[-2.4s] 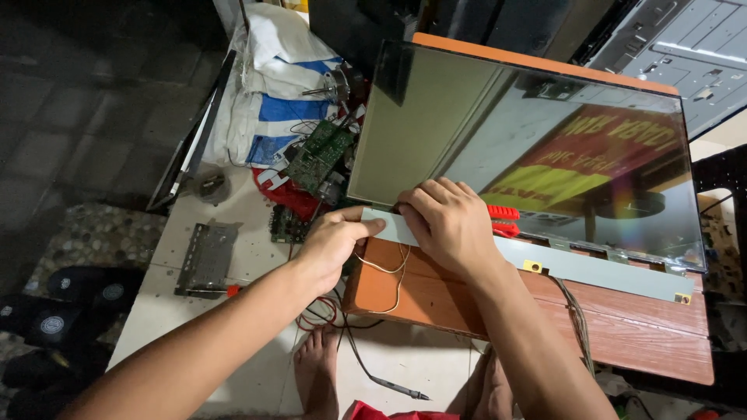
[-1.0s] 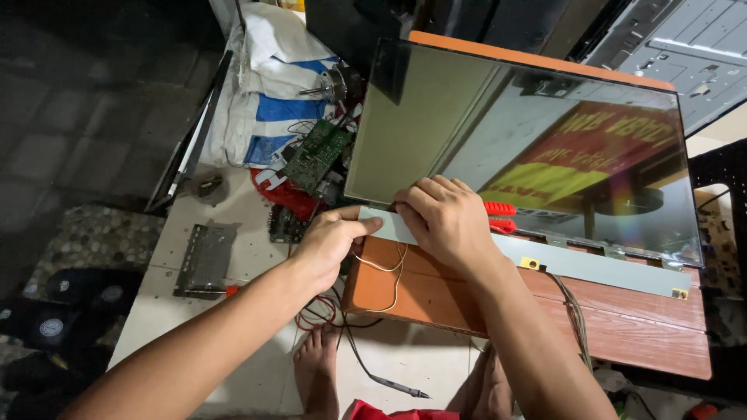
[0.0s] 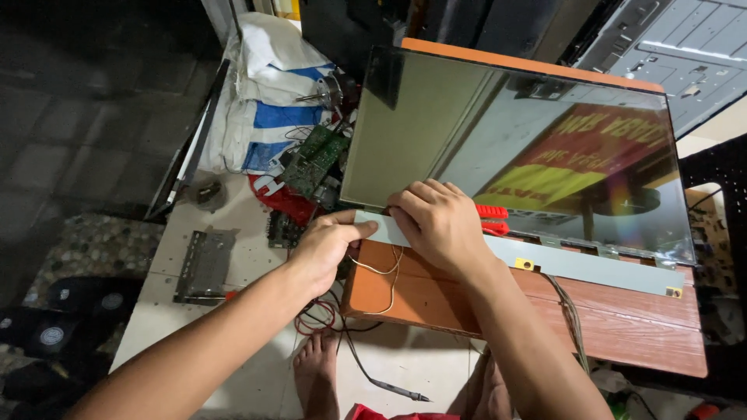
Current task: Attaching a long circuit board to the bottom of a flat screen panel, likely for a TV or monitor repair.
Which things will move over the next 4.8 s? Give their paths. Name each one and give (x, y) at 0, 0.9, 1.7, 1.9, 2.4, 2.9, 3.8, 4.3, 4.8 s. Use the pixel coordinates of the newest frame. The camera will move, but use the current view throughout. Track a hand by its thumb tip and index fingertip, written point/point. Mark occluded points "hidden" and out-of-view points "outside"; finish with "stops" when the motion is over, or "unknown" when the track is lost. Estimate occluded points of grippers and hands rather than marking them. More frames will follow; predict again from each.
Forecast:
red utility knife: (486, 212) (489, 212) (486, 211) (487, 211) (489, 211) (484, 210) (491, 214) (511, 220) (546, 217)
long white circuit board: (518, 253) (519, 253) (517, 252) (519, 253) (520, 254) (518, 253) (516, 255) (516, 257) (488, 259)
left hand: (380, 225)/(383, 219) (383, 226)/(385, 218) (380, 226)/(383, 217) (380, 225)/(382, 217) (382, 228)/(385, 220) (381, 226)/(384, 218) (365, 235)/(354, 223) (369, 233)/(360, 223) (393, 253)/(403, 224)
right hand: (393, 206)/(399, 209) (396, 207)/(400, 209) (394, 204)/(398, 208) (396, 206)/(398, 208) (396, 206)/(400, 210) (394, 207)/(397, 208) (402, 202)/(400, 197) (425, 176)/(426, 171) (319, 349)/(308, 348)

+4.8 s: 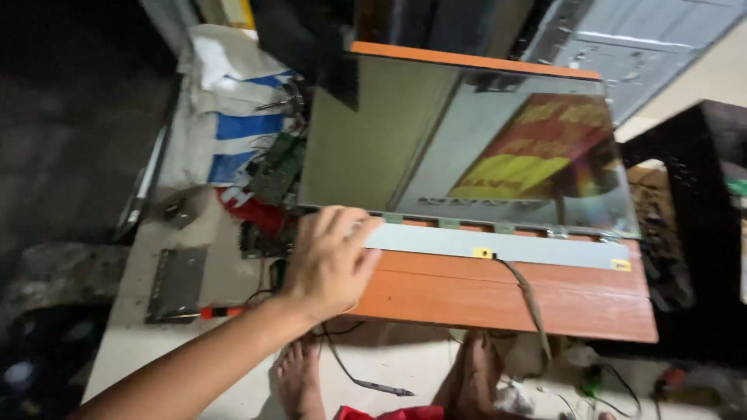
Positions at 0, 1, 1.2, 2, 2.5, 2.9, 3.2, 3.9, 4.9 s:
red utility knife: (514, 207) (579, 199) (585, 220) (676, 247) (667, 254) (661, 258) (647, 256) (660, 259) (651, 273)
flat glass screen panel: (465, 142) (465, 142) (465, 142) (465, 142) (465, 142) (465, 142) (465, 142) (565, 167) (506, 168)
long white circuit board: (467, 244) (467, 244) (467, 244) (467, 244) (467, 244) (467, 244) (467, 244) (498, 253) (485, 258)
left hand: (373, 250)/(381, 222) (377, 250)/(385, 229) (376, 252)/(385, 231) (430, 276)/(439, 242) (498, 321)/(509, 265) (498, 314)/(511, 265) (497, 313)/(508, 268) (510, 308)/(505, 272) (480, 240)/(472, 198)
right hand: (309, 353)/(298, 354) (612, 130)/(613, 126) (645, 171)/(640, 148) (739, 211)/outside (624, 226)/(628, 215) (560, 249)/(565, 239) (547, 256)/(546, 240) (560, 259)/(553, 253) (549, 256)/(553, 251)

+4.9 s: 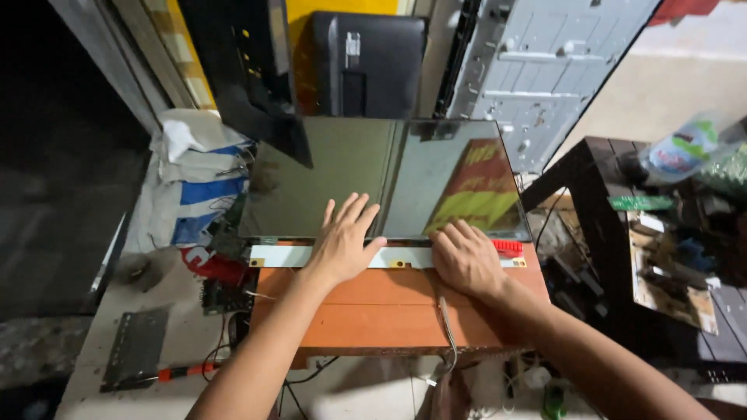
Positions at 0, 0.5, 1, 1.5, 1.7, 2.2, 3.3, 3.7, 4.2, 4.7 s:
red utility knife: (503, 246) (496, 239) (496, 237) (495, 238) (495, 239) (494, 237) (494, 240) (508, 234) (493, 221) (497, 219)
left hand: (383, 241)/(374, 207) (403, 249)/(402, 240) (405, 249)/(401, 238) (406, 249)/(400, 238) stops
right hand: (432, 245)/(435, 241) (427, 244)/(430, 240) (429, 239)/(429, 237) (429, 237)/(429, 239) (429, 238)/(428, 238) (428, 239)/(430, 240) (428, 240)/(428, 240) (444, 227)/(440, 225) (435, 230)/(430, 230) (431, 231)/(432, 233)

